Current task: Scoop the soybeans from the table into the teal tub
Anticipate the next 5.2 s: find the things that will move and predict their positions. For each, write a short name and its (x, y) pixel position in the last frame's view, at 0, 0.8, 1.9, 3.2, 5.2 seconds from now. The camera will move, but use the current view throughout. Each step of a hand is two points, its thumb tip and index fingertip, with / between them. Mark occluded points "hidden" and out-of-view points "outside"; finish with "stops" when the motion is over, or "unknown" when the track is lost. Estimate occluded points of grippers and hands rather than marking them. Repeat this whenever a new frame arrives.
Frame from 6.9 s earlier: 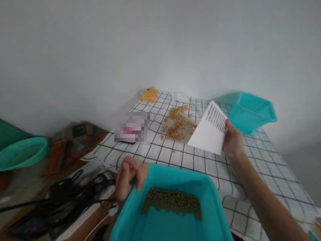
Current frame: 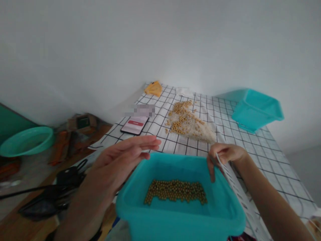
white slotted plastic scraper: (238, 191) (234, 189) (199, 125) (195, 128) (194, 129)
teal plastic tub: (179, 195) (177, 192) (158, 186) (157, 188) (159, 181)
left hand: (148, 148)/(152, 144) (139, 147)/(141, 159) (133, 142)/(129, 159) (135, 141)/(129, 158) (135, 138)/(130, 157)
right hand: (222, 160)/(219, 166) (222, 162)/(219, 169) (215, 119)/(213, 122) (212, 121)/(211, 123) (211, 121)/(210, 123)

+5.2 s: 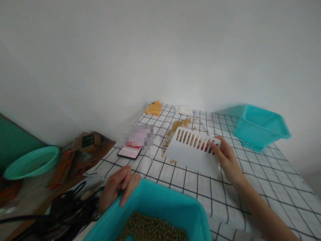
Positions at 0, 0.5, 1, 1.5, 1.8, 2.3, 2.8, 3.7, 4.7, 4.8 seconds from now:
white slotted plastic scraper: (194, 151) (191, 154) (184, 163) (192, 150) (187, 155) (192, 153) (197, 148) (193, 150) (188, 159) (186, 165)
teal plastic tub: (153, 220) (158, 213) (153, 220) (147, 229) (143, 228) (143, 231) (158, 230) (160, 228) (158, 231) (158, 232)
left hand: (130, 166)/(123, 189) (123, 182)/(117, 203) unknown
right hand: (210, 142)/(210, 144) (207, 145)/(206, 147) (200, 152)/(198, 156) (208, 143)/(207, 148) (202, 146)/(202, 151) (210, 144)/(208, 148) (213, 139)/(211, 143) (211, 141)/(210, 147) (202, 148)/(203, 150) (200, 152)/(200, 153)

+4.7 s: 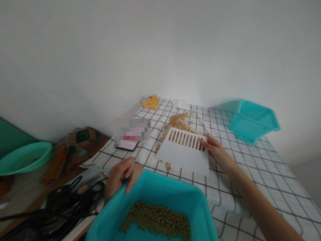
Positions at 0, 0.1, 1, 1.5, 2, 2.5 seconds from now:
teal plastic tub: (156, 214) (156, 215) (156, 215) (156, 215) (151, 214) (147, 211)
left hand: (132, 160)/(127, 180) (133, 160)/(127, 180) (133, 159)/(127, 180) (133, 160)/(126, 180) (131, 159)/(123, 179) (125, 158)/(117, 177)

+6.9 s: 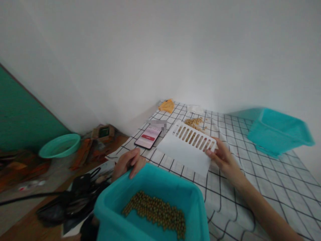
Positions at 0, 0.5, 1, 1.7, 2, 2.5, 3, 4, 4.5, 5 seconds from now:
white slotted plastic scraper: (188, 146) (185, 151) (185, 150) (173, 156) (215, 131) (219, 131) (217, 132) (230, 132) (225, 134) (221, 134)
teal plastic tub: hidden (142, 207) (129, 204) (136, 206) (167, 215) (178, 207) (176, 207) (179, 199) (180, 198) (180, 197)
pile of yellow soybeans: (194, 123) (194, 123) (194, 123) (194, 123) (194, 123) (194, 123) (194, 123) (194, 123) (194, 123) (207, 135)
right hand: (206, 150)/(205, 141) (201, 154)/(199, 141) (201, 152)/(200, 143) (190, 155)/(191, 147) (234, 136)/(236, 129) (236, 134)/(236, 129) (236, 136)/(234, 130) (244, 135)/(245, 134) (239, 136)/(241, 135) (235, 137)/(237, 136)

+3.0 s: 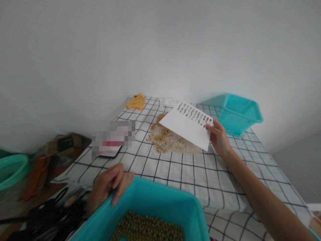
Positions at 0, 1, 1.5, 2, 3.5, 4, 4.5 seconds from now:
white slotted plastic scraper: (188, 125) (201, 122) (197, 124) (193, 125) (191, 121) (194, 122) (187, 130)
teal plastic tub: (146, 218) (150, 208) (152, 205) (153, 203) hidden (149, 206) (144, 216)
right hand: (205, 126)/(203, 119) (213, 123)/(214, 121) (209, 124)/(211, 123) (205, 126)/(207, 124) (199, 125)/(204, 126) (206, 123)/(208, 122) (205, 125)/(204, 125)

